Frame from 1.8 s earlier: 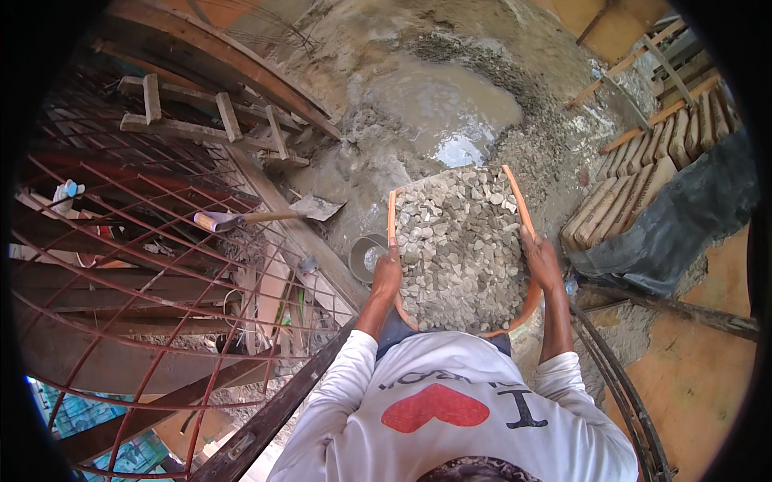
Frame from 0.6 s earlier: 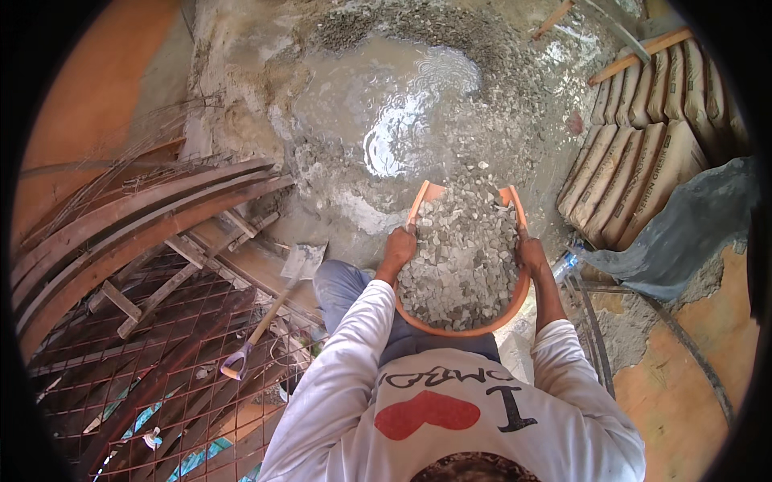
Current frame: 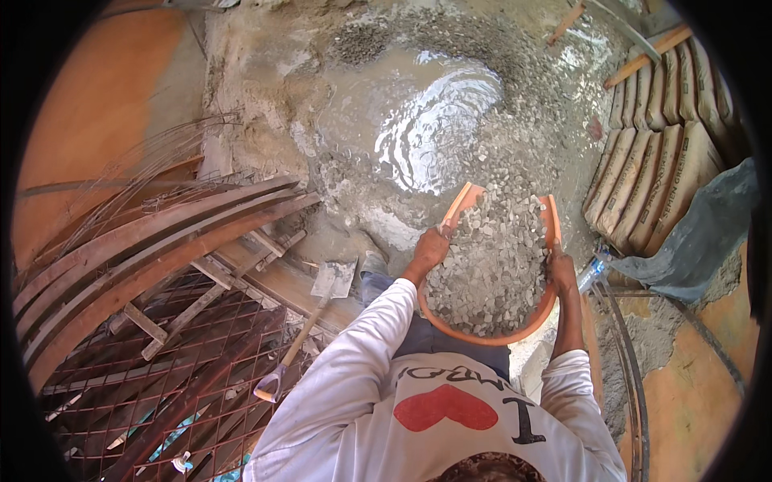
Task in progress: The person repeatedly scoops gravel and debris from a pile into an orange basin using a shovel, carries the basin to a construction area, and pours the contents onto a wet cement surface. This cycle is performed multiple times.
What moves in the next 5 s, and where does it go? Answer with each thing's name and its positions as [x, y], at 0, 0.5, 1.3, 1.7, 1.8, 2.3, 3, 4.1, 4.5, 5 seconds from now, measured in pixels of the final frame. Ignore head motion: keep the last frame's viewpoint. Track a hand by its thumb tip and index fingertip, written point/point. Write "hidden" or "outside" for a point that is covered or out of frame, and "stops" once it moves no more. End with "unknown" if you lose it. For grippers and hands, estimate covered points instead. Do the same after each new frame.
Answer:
orange plastic basin: [492, 265] [364, 165] [320, 243] [332, 233] [331, 226] [347, 252] [411, 223] [455, 355] [497, 402] [503, 424]
left hand: [448, 222]/[437, 239] [308, 123]/[311, 137] [272, 224]/[282, 237] [281, 220]/[288, 232] [278, 215]/[287, 226] [296, 237]/[302, 246] [350, 257]/[350, 251] [471, 384]/[466, 381] [516, 410]/[515, 407] [526, 422]/[526, 417]
right hand: [556, 239]/[550, 262] [417, 109]/[419, 131] [356, 198]/[362, 215] [346, 169]/[359, 184] [353, 166]/[364, 181] [382, 194]/[384, 212] [478, 166]/[475, 178] [491, 242]/[499, 238] [499, 279]/[503, 275] [466, 302]/[471, 295]

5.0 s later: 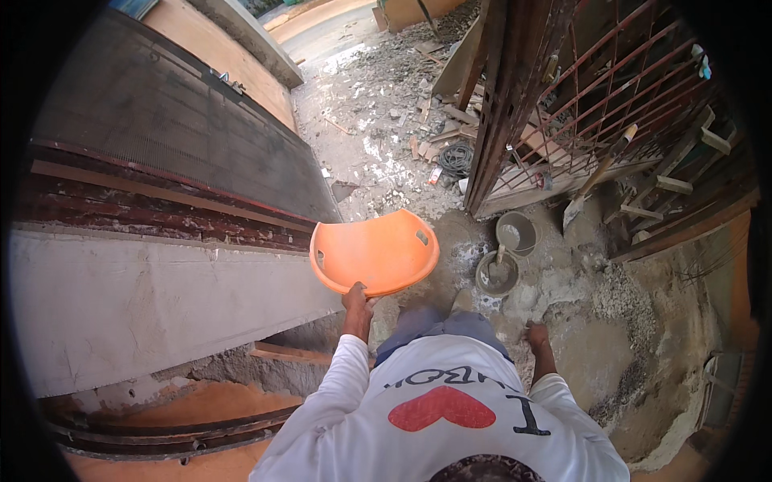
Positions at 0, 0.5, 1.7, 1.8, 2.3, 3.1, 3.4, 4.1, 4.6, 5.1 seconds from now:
orange plastic basin: [374, 254] [366, 234] [314, 144] [319, 128] [308, 98] [358, 22] [367, 15] [450, 17] [413, 33] [408, 52]
left hand: [362, 285]/[360, 283] [352, 260]/[349, 259] [300, 141]/[298, 146] [300, 131]/[298, 135] [296, 89]/[295, 94] [324, 15]/[325, 16] [330, 2]/[331, 5] outside outside outside
right hand: [525, 322]/[522, 327] [514, 264]/[512, 269] [426, 126]/[428, 130] [427, 102]/[430, 105] [413, 96]/[417, 102] outside/[372, 7] [369, 1]/[368, 6] [412, 7]/[415, 8] [379, 22]/[384, 24] [381, 43]/[386, 44]

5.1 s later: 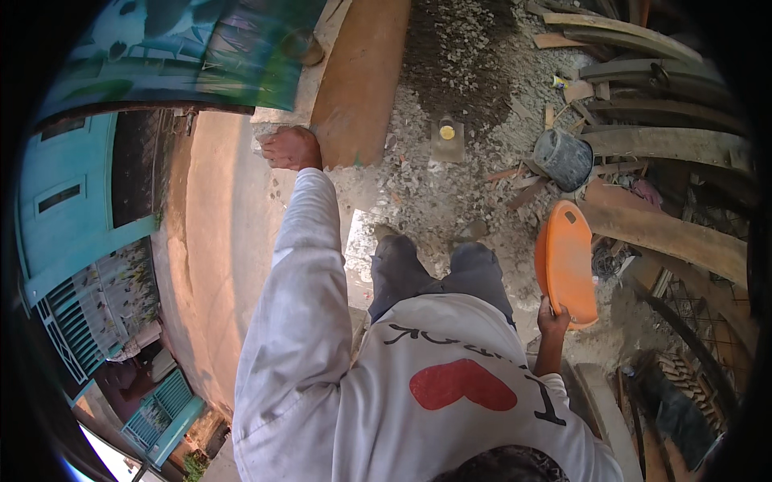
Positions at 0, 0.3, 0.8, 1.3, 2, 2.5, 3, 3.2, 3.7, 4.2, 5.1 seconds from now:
orange plastic basin: [567, 265] [572, 253] [545, 232] [508, 217] [481, 210] [442, 140] stops
hoe with yellowish wooden handle: [448, 135] [448, 135] [448, 135] [448, 135] [417, 124] [430, 114] [452, 142] [442, 151] [435, 161] [429, 144] [444, 152]
white stone chunk: hidden hidden [454, 124] [454, 124] [454, 124] [454, 124] [454, 124] [454, 124] [454, 124] [455, 160] [531, 186]
left hand: [282, 127]/[262, 138] [282, 128]/[263, 136] [278, 131]/[260, 141] [420, 130]/[418, 135] [422, 121]/[425, 126] [439, 122]/[439, 125] [461, 150]/[460, 152] [453, 155]/[451, 156] [447, 154]/[438, 143] [443, 160]/[446, 154] [464, 161]/[461, 139]
right hand: [559, 303]/[557, 294] [564, 295]/[563, 285] [548, 276]/[544, 269] [520, 251]/[515, 247] [501, 227]/[503, 227] [481, 166]/[473, 176] [444, 205]/[453, 202] [427, 227]/[434, 225] [416, 235]/[427, 236] [409, 235]/[415, 240] [416, 235]/[420, 236]

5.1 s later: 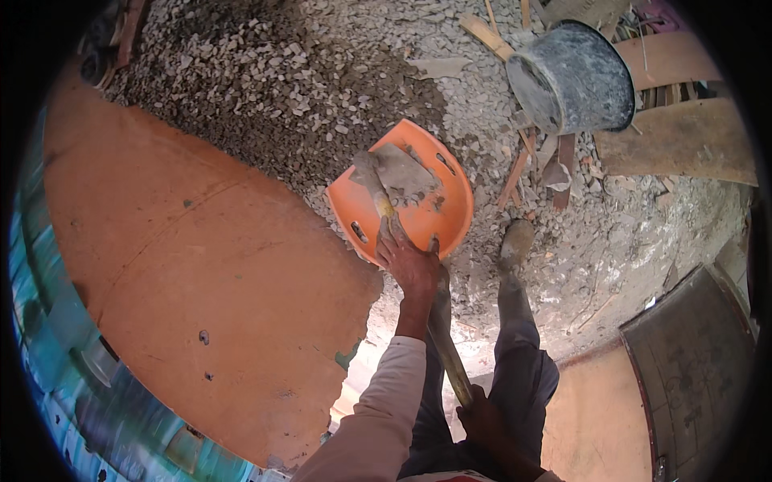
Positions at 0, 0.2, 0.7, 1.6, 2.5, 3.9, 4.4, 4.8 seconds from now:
hoe with yellowish wooden handle: [410, 253] [389, 256] [166, 125] [315, 221] [302, 109] [288, 184] [370, 290] [288, 281]
left hand: [442, 241]/[408, 219] [410, 258]/[411, 258] [195, 106]/[190, 115] [360, 211]/[359, 217] [337, 106]/[336, 106] [310, 180]/[306, 183] [396, 286]/[396, 292] [319, 233]/[322, 236]
right hand: [461, 409]/[469, 396] [456, 407]/[468, 391] [328, 229]/[337, 209] [410, 366]/[423, 347] [417, 254]/[427, 236] [375, 315]/[383, 298] [446, 420]/[459, 402] [371, 420]/[381, 389]

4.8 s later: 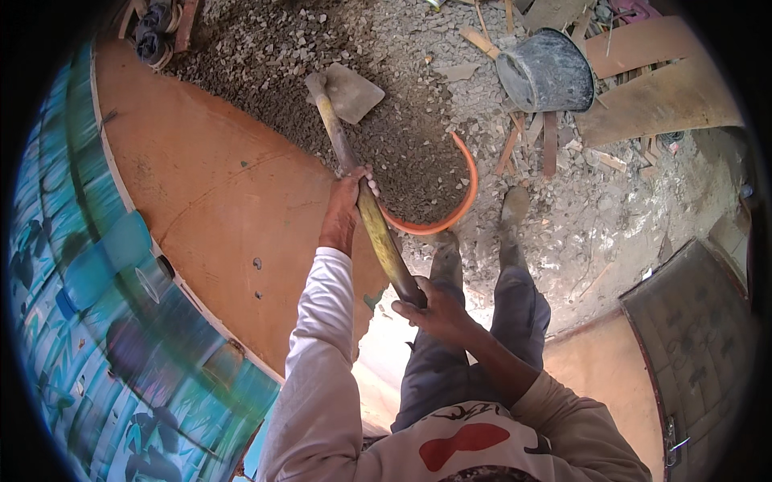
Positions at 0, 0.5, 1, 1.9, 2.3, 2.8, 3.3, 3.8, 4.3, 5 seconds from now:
orange plastic basin: [420, 181] [420, 181] [417, 182] [421, 186] [442, 198] [494, 259] [609, 363] [665, 350] [741, 331] hidden
hoe with yellowish wooden handle: [358, 183] [357, 167] [333, 135] [333, 135] [333, 135] [333, 135] [333, 135] [333, 135] [333, 135] hidden
left hand: [370, 172]/[371, 175] [343, 160]/[362, 157] [375, 199]/[379, 201] [371, 191]/[377, 194] [398, 206]/[404, 217] [418, 258]/[421, 266] [526, 291]/[470, 322] [681, 275]/[622, 270] unknown
right hand: [405, 307]/[412, 289] [460, 252]/[462, 254] [472, 187]/[480, 188] [445, 143]/[458, 156] [473, 169]/[483, 191] [555, 274]/[545, 277] [641, 408]/[614, 388] [670, 401]/[650, 384] [733, 370]/[721, 364] unknown

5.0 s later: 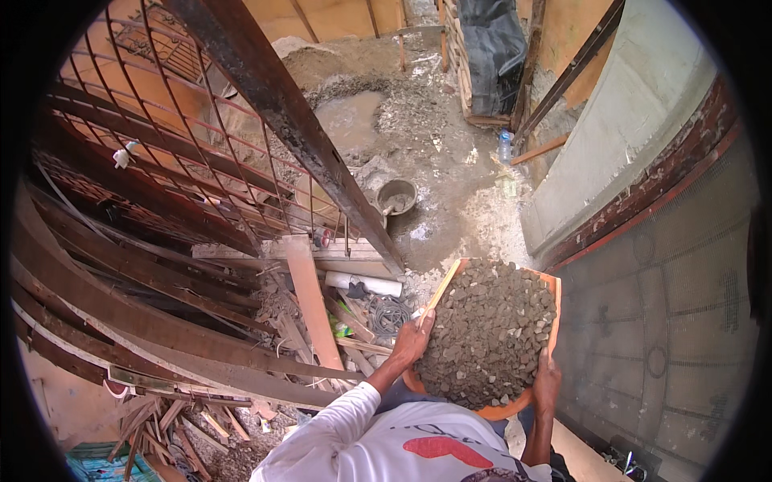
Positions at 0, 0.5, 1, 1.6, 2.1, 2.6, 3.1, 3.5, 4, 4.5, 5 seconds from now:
orange plastic basin: [485, 335] [531, 215] [484, 156] [426, 120] [409, 116] [417, 107] [396, 100] [359, 109] [393, 120] [422, 110] [402, 109]
left hand: [435, 312]/[427, 326] [492, 188]/[481, 208] [440, 146]/[442, 170] [385, 129]/[391, 146] [379, 146]/[394, 153] [393, 135]/[409, 143] [370, 126]/[386, 134] [329, 135]/[344, 139] [364, 149]/[378, 157] [396, 136]/[401, 137] [411, 131]/[412, 136]
right hand: [546, 349]/[538, 355] [581, 230]/[571, 245] [526, 141]/[526, 160] [442, 90]/[455, 103] [403, 86]/[418, 92] [403, 80]/[418, 85] [380, 78]/[395, 80] [346, 85]/[360, 88] [386, 98]/[390, 99] [417, 90]/[419, 93] [386, 86]/[391, 92]

